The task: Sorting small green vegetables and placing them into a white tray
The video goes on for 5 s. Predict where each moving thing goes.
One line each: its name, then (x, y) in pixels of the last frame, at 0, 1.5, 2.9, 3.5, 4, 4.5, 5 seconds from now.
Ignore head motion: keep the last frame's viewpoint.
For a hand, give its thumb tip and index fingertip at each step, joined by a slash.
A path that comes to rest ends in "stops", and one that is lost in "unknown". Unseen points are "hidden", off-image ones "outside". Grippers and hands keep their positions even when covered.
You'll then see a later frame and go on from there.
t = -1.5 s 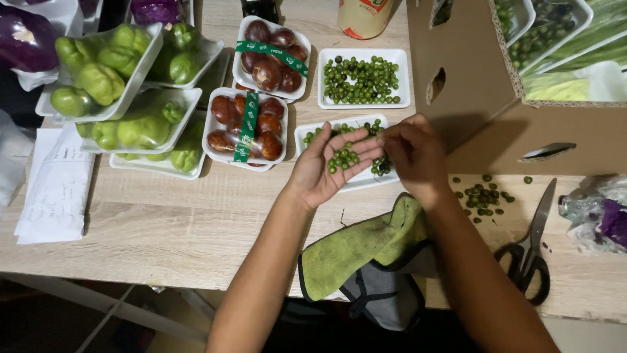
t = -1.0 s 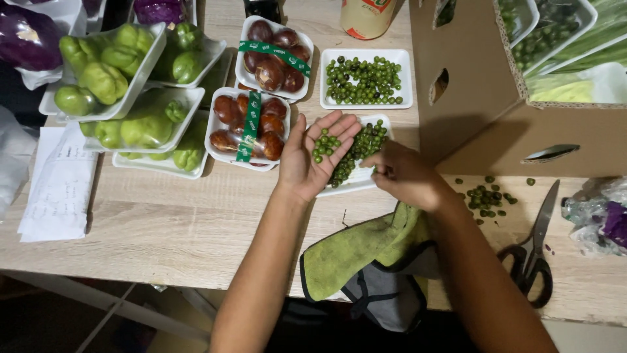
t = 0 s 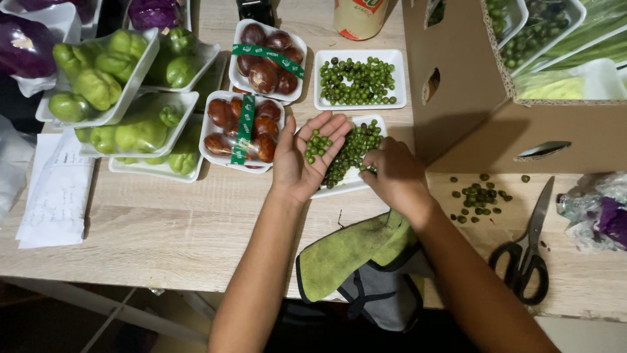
left hand: (290, 115)/(331, 112) (307, 122)/(335, 121) (298, 118)/(327, 116) stops
right hand: (365, 175)/(368, 169) (371, 155)/(365, 153) (354, 170)/(355, 164) (352, 173)/(348, 166) (360, 175)/(358, 175) (356, 179)/(354, 173) (355, 159)/(350, 153)

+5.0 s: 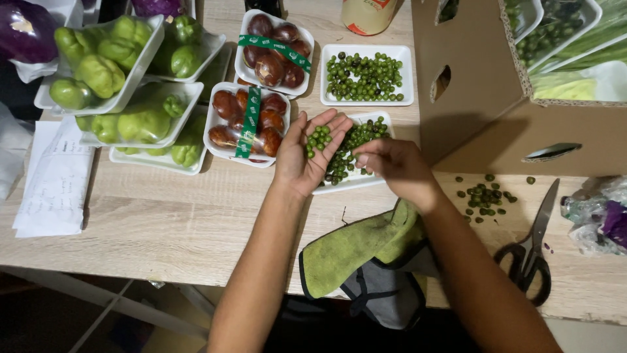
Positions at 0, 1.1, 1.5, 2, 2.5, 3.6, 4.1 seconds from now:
handful of small green berries: (317, 139) (333, 147) (321, 140) (322, 140) (322, 140) (342, 156) (318, 139)
left hand: (305, 112)/(335, 112) (329, 122)/(355, 122) (322, 125)/(332, 114) (323, 125)/(333, 114) (323, 125)/(334, 114) (337, 124)/(368, 133) (306, 113)/(334, 110)
right hand: (361, 156)/(356, 150) (379, 138)/(381, 133) (352, 173)/(342, 169) (356, 175)/(356, 166) (355, 176)/(350, 179) (366, 151)/(361, 149) (364, 160)/(357, 155)

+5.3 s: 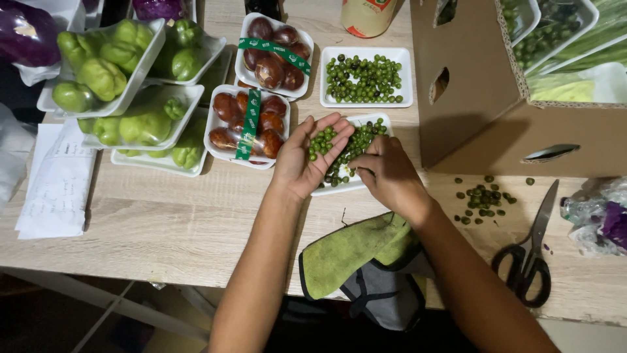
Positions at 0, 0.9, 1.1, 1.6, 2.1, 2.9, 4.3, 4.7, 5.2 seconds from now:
handful of small green berries: (321, 142) (319, 141) (316, 141) (316, 140) (316, 140) (316, 139) (334, 152) (338, 152) (316, 137)
left hand: (313, 117)/(338, 115) (310, 117)/(336, 114) (306, 116)/(333, 112) (307, 115)/(333, 112) (305, 115)/(333, 112) (296, 112)/(331, 110) (325, 122)/(357, 129) (331, 123)/(361, 126) (298, 112)/(328, 109)
right hand: (359, 174)/(355, 171) (363, 172)/(345, 169) (363, 174)/(352, 178) (370, 170)/(359, 178) (371, 161)/(356, 157) (356, 164)/(350, 164) (358, 148)/(360, 146) (374, 141)/(373, 142) (338, 165)/(343, 160)

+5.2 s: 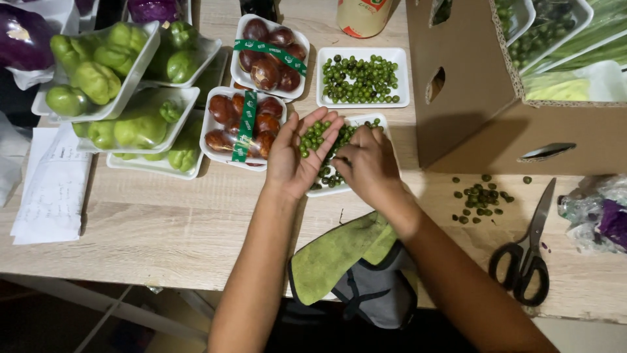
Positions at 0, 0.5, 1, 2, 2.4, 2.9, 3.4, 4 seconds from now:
right hand: (335, 165)/(341, 161) (336, 168)/(339, 163) (366, 149)/(371, 142) (376, 161)/(373, 165) (368, 160)/(363, 157) (355, 171)/(351, 169) (352, 171)/(348, 167) (348, 164)/(347, 155)

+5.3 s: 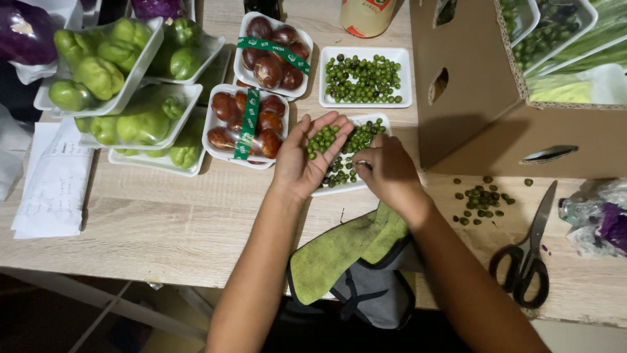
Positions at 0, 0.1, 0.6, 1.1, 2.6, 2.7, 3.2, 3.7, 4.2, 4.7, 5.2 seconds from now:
handful of small green berries: (321, 140) (321, 140) (322, 140) (321, 140) (338, 154) (339, 154) (337, 151) (322, 141) (320, 137) (319, 140) (324, 141)
left hand: (308, 116)/(337, 113) (308, 116)/(336, 114) (307, 116)/(335, 114) (309, 116)/(335, 114) (337, 131)/(359, 134) (337, 132)/(359, 134) (336, 131)/(358, 130) (325, 123)/(328, 113) (319, 122)/(329, 115) (316, 121)/(330, 116) (320, 123)/(336, 118)
right hand: (358, 169)/(356, 166) (358, 172)/(355, 171) (355, 178)/(357, 171) (363, 165)/(361, 161) (359, 148)/(362, 138) (357, 145)/(361, 137) (377, 143)/(366, 130) (373, 159)/(368, 151) (380, 165)/(359, 158) (370, 172)/(367, 171) (377, 150)/(371, 141)

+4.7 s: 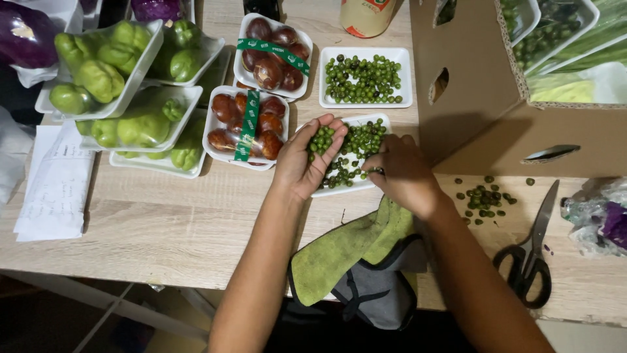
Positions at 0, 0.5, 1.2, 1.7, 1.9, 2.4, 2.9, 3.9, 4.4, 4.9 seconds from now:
handful of small green berries: (320, 141) (325, 142) (348, 161) (319, 139) (318, 139) (349, 158) (329, 143) (320, 140) stops
left hand: (317, 123)/(331, 117) (321, 124)/(337, 119) (347, 133)/(372, 139) (308, 117)/(333, 113) (307, 117)/(331, 113) (340, 131)/(369, 137) (317, 122)/(344, 119) (308, 118)/(333, 115) stops
right hand: (371, 173)/(369, 171) (378, 151)/(372, 142) (383, 145)/(379, 143) (364, 178)/(368, 178) (364, 173)/(364, 166) (369, 152)/(371, 147) (388, 136)/(385, 134) (377, 161)/(362, 156) (372, 162)/(368, 157) (366, 166)/(367, 163)

